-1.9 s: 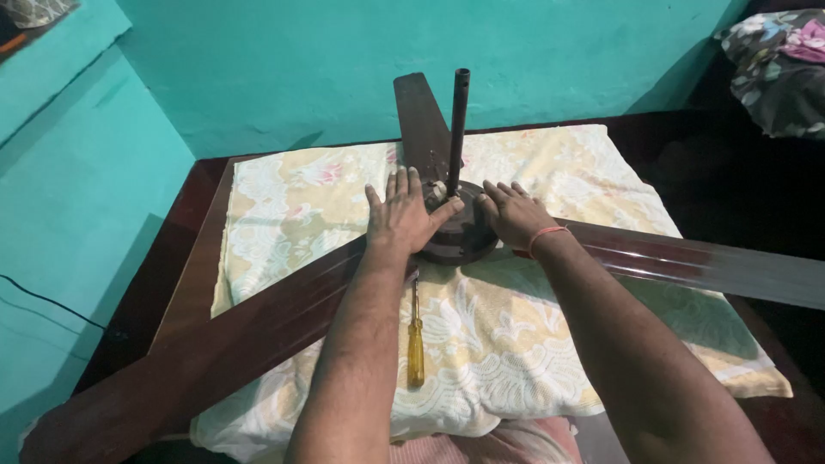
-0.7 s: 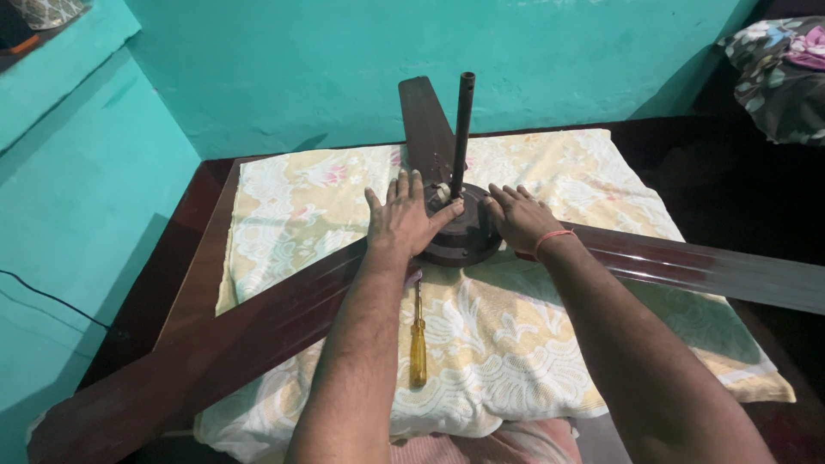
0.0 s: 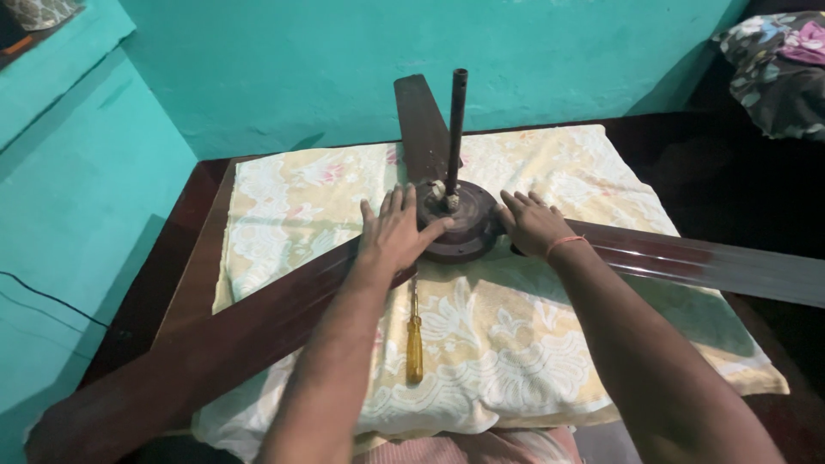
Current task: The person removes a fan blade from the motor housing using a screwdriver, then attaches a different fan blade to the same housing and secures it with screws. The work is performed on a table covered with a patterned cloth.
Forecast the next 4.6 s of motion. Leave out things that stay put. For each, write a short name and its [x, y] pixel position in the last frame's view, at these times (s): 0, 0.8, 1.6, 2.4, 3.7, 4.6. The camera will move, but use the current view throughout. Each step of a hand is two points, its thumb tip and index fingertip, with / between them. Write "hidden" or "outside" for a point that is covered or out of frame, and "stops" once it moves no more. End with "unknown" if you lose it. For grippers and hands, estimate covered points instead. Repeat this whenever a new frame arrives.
yellow-handled screwdriver: [414, 334] [414, 334] [457, 289] [504, 167] [520, 167] [520, 182]
left hand: [451, 224]/[407, 181] [440, 352]/[434, 302] [462, 299]/[464, 282] [513, 170]/[502, 114] [531, 166]/[532, 118] [528, 159]/[538, 122]
right hand: [499, 211]/[504, 193] [525, 241]/[525, 219] [514, 256]/[525, 224] [511, 251]/[513, 229] [507, 253]/[509, 232] [508, 258]/[512, 236]

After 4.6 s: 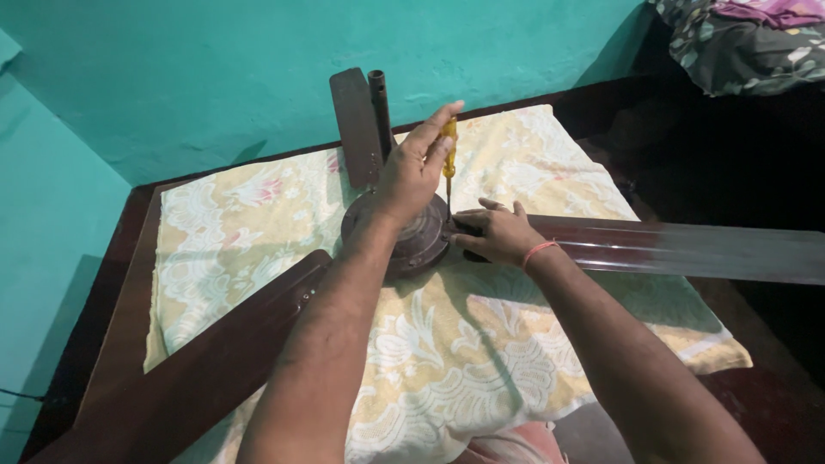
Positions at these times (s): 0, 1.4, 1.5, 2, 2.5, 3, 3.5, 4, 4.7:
right hand: [453, 244]/[456, 221] [456, 245]/[457, 223] [456, 245]/[456, 223] [457, 246]/[461, 222] [456, 242]/[462, 226] [455, 246]/[460, 228] [456, 239]/[458, 223] [464, 227]/[458, 220] [464, 226]/[458, 219]

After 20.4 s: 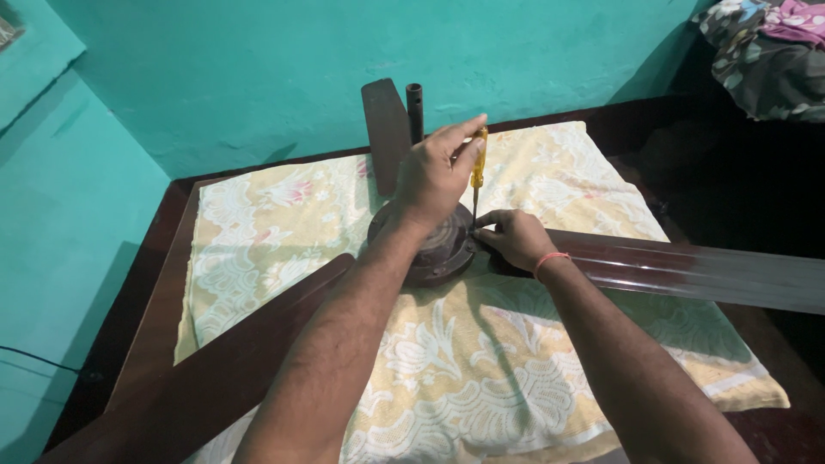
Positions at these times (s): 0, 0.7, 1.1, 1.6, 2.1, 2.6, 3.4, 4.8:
yellow-handled screwdriver: [477, 177] [478, 178] [478, 178] [478, 178] [477, 177] [479, 177] [480, 177] [520, 206]
left hand: [482, 140]/[485, 112] [487, 147]/[490, 117] [485, 146]/[490, 117] [483, 144]/[492, 115] [481, 144]/[486, 117] [485, 147]/[485, 114] [483, 145]/[487, 116] [525, 166]/[528, 134]
right hand: [478, 235]/[478, 229] [477, 235]/[477, 228] [477, 235]/[479, 229] [478, 235]/[478, 229] [480, 234]/[479, 228] [478, 235]/[478, 227] [474, 234]/[476, 228] [522, 282]/[519, 267]

